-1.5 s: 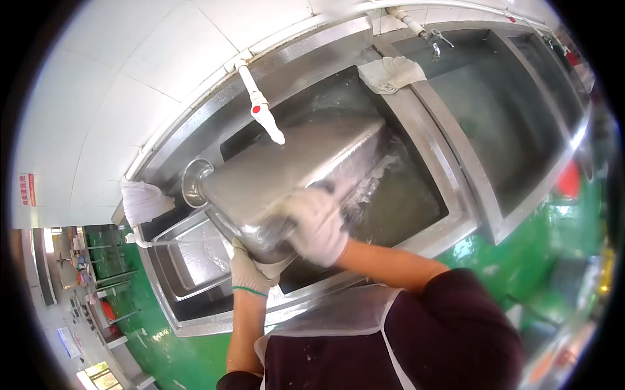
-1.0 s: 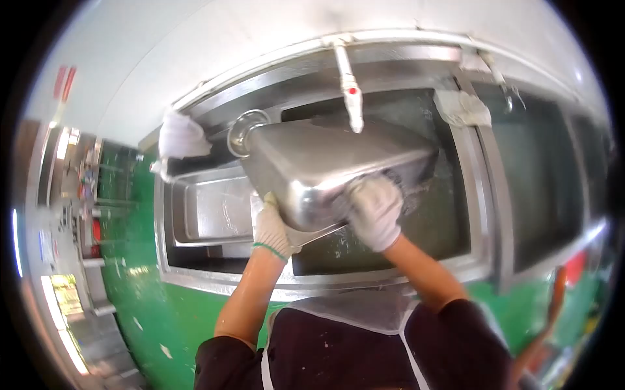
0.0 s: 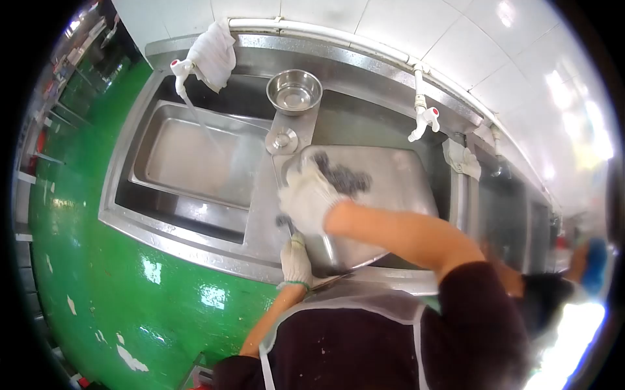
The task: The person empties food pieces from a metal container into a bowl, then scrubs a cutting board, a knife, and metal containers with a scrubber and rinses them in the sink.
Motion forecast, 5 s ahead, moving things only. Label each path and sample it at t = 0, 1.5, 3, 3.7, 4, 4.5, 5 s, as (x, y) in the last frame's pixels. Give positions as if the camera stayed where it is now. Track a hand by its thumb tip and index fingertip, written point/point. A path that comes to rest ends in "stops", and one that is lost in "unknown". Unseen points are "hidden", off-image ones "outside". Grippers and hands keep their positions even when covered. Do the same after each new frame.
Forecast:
long stainless steel pan: (363, 200) (331, 193) (450, 151) (393, 207) (322, 212) (377, 206) (360, 186)
steel wool scrubber: (332, 180) (388, 207) (449, 238) (453, 152) (392, 222) (389, 219) (404, 194)
left hand: (296, 234)/(308, 238) (276, 214)/(284, 218) (495, 171)/(491, 175) (285, 242)/(270, 241) (257, 252)/(254, 249) (301, 233)/(292, 231) (318, 221)/(304, 219)
right hand: (302, 215)/(301, 207) (387, 215)/(392, 201) (453, 227)/(474, 221) (451, 158)/(464, 136) (393, 226)/(398, 207) (389, 226)/(400, 216) (392, 209)/(399, 206)

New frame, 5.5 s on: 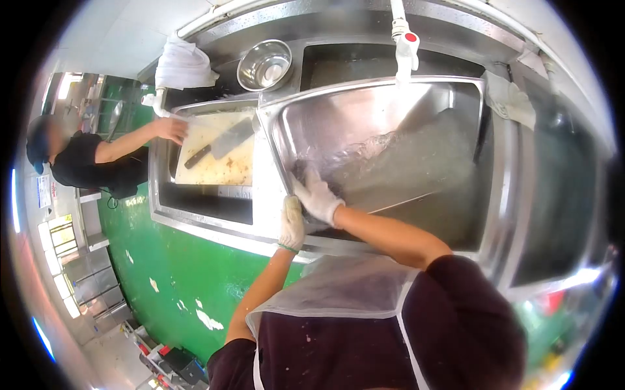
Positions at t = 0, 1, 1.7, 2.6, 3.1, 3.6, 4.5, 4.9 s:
long stainless steel pan: (376, 151) (365, 142) (346, 144) hidden hidden hidden outside hidden
steel wool scrubber: (305, 174) (250, 196) (410, 96) hidden hidden hidden (333, 386) (388, 378)
left hand: (296, 199)/(299, 195) (294, 223)/(288, 197) (283, 223)/(280, 195) unknown
right hand: (295, 188)/(305, 171) (265, 185)/(248, 165) (418, 107)/(419, 85) unknown

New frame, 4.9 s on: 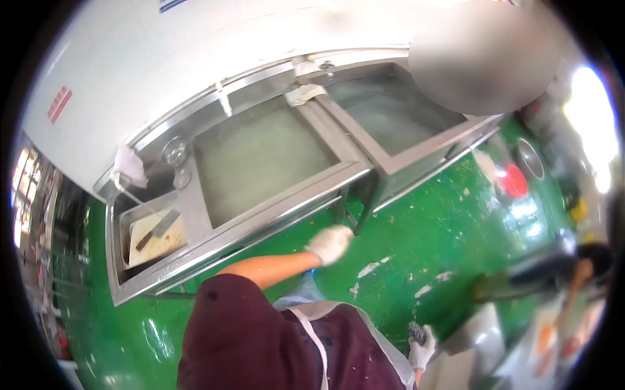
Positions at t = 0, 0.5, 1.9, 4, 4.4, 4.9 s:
deep stainless steel container: hidden hidden (256, 178) (241, 185) (242, 187) (235, 178)
steel wool scrubber: (417, 333) (327, 164) hidden (218, 205) (210, 181) (212, 183)
left hand: (348, 241)/(350, 237) (240, 210)/(234, 212) (238, 192)/(230, 193) (221, 189)/(225, 199) (228, 196)/(230, 202) (225, 185)/(225, 192)
right hand: (412, 341)/(425, 328) (339, 170)/(330, 147) (275, 189)/(274, 193) (219, 213)/(221, 214) (215, 181)/(214, 183) (216, 183)/(217, 178)

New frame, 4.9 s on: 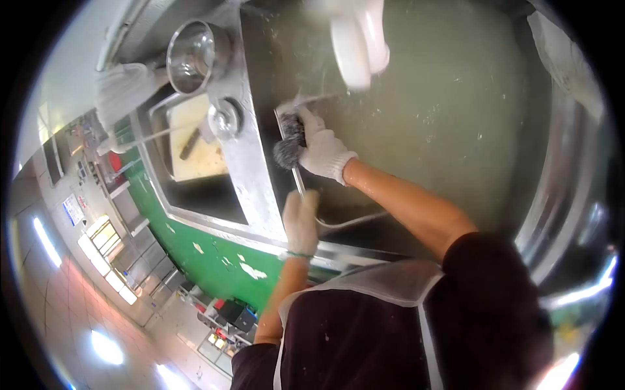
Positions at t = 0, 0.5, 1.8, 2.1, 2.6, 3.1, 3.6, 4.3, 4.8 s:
deep stainless steel container: (342, 158) (338, 168) (346, 194) (311, 262) (303, 350) (283, 321) (280, 307) (291, 313) (306, 316)
steel wool scrubber: (289, 142) (334, 220) hidden (370, 198) (348, 237) (313, 296) (340, 180) (331, 267) (352, 281)
left hand: (314, 196)/(314, 198) (308, 184)/(309, 199) (320, 248)/(312, 243) (297, 316)/(290, 314) (313, 373)/(315, 374) (270, 335)/(266, 327) (287, 326)/(282, 315) (283, 321)/(281, 315) (295, 324)/(292, 317)
right hand: (298, 149)/(301, 119) (351, 218)/(352, 210) (373, 184)/(363, 177) (382, 201)/(369, 184) (360, 181)/(354, 158) (325, 296)/(294, 293) (312, 192)/(313, 182) (302, 259)/(288, 246) (348, 286)/(359, 274)

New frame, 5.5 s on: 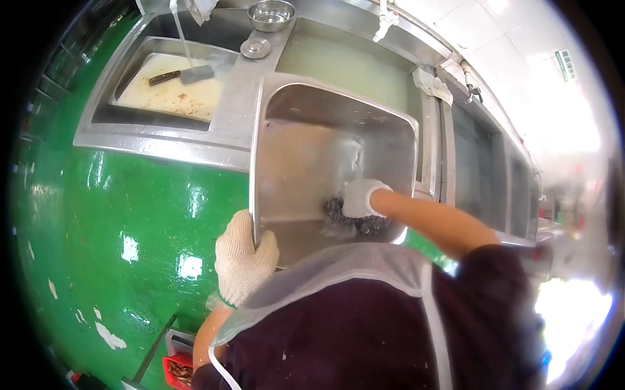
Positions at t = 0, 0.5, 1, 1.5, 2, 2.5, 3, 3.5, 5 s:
deep stainless steel container: (332, 174) (350, 167) (347, 159) (338, 156) (329, 148) (327, 146) (331, 133) (319, 87) (339, 107)
steel wool scrubber: (350, 216) (295, 190) (359, 171) (356, 132) (362, 90) (329, 127) (352, 106) (339, 121) (347, 128)
left hand: (263, 231)/(256, 226) (276, 219)/(264, 217) (278, 205)/(272, 196) (275, 212)/(275, 196) (270, 211)/(269, 191) (270, 212)/(269, 197) (268, 200)/(265, 192) (279, 135)/(275, 130) (305, 113)/(294, 120)
right hand: (360, 204)/(361, 202) (302, 182)/(286, 159) (337, 150)/(330, 143) (317, 119)/(308, 113) (357, 92)/(369, 90) (339, 107)/(344, 104) (363, 118)/(361, 108) (342, 106)/(331, 96) (313, 116)/(310, 114)

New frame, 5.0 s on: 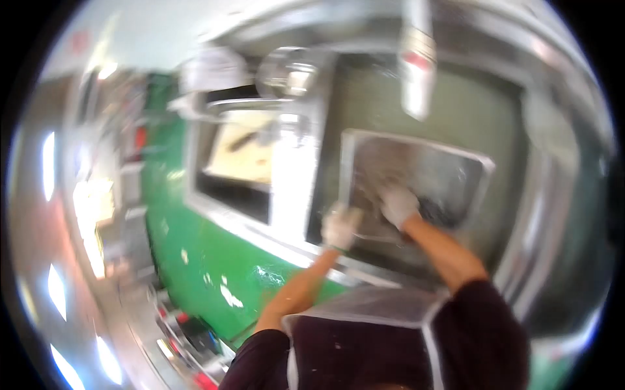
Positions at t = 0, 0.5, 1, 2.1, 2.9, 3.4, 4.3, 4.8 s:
deep stainless steel container: (410, 190) (407, 193) (405, 190) hidden (392, 212) (411, 228) (410, 213) (425, 191)
steel wool scrubber: (425, 210) (395, 232) hidden hidden hidden (396, 248) (453, 207) (456, 196)
left hand: (359, 212)/(352, 215) (365, 217)/(361, 223) (382, 229)/(383, 221) (394, 217)/(394, 214) (372, 243)/(374, 236) (362, 226)/(366, 226) (367, 221)/(361, 219) (378, 202)/(371, 202)
right hand: (382, 199)/(382, 192) (372, 224)/(368, 221) (384, 208)/(387, 201) (379, 207)/(380, 198) (419, 201)/(417, 191) (394, 258)/(393, 244) (461, 190)/(468, 164) (462, 181)/(463, 165)

